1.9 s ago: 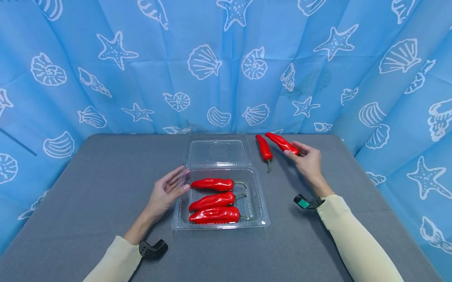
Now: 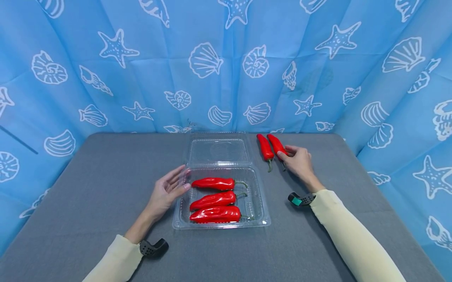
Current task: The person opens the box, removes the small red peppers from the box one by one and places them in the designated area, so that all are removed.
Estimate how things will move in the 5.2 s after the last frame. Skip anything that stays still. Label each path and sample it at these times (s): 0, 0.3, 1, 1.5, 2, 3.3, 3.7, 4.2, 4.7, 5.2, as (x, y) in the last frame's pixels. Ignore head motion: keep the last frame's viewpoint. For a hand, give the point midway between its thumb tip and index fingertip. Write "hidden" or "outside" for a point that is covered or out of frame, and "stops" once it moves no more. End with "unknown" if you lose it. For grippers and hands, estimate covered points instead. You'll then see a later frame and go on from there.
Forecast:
red pepper: (216, 215) (216, 215) (216, 215) (216, 215) (216, 215) (216, 215) (214, 214) (215, 214) (219, 203) (239, 172)
right hand: (288, 150) (287, 150) (289, 148) (277, 152) (255, 165) (225, 208) (224, 212) (225, 212) (229, 200) (249, 171)

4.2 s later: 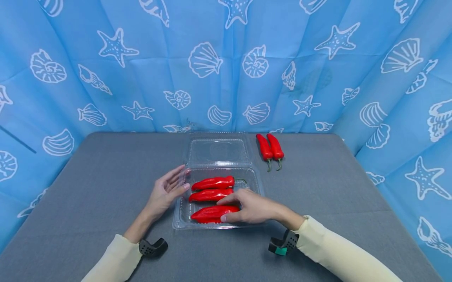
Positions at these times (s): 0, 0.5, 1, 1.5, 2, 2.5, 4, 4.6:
red pepper: (215, 214) (219, 203) (239, 172) (261, 156) (281, 147) (292, 144) (286, 146) (286, 145)
right hand: (224, 212) (228, 200) (249, 171) (271, 155) (290, 146) (301, 143) (297, 144) (289, 142)

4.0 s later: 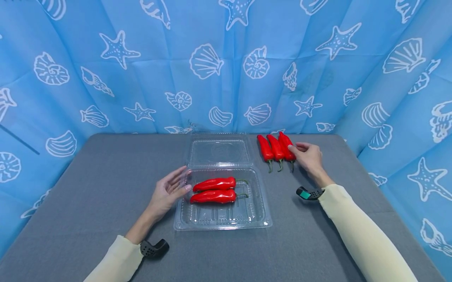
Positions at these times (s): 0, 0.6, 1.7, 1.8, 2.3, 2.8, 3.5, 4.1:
red pepper: (214, 197) (214, 197) (214, 197) (214, 197) (214, 197) (213, 201) (214, 207) (227, 178)
right hand: (298, 145) (290, 143) (238, 178) (234, 181) (223, 192) (219, 201) (219, 208) (232, 180)

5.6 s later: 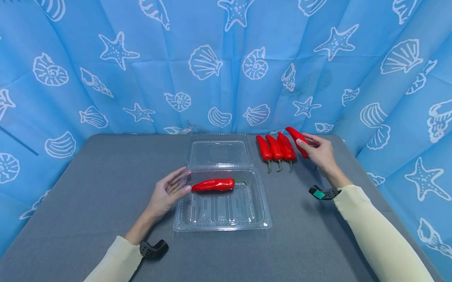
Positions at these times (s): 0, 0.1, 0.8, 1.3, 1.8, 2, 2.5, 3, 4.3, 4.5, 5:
right hand: (305, 137) (306, 138) (304, 141) (302, 141) (304, 141) (304, 139) (289, 139) (262, 155) (223, 186) (222, 187) (222, 194)

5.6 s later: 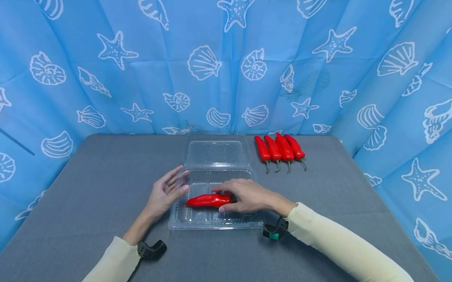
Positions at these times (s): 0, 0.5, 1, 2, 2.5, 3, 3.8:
red pepper: (210, 201) (212, 196) (220, 179) (277, 148) (303, 141) (307, 146) hidden
right hand: (220, 201) (223, 197) (233, 180) (286, 150) (312, 144) (317, 148) unknown

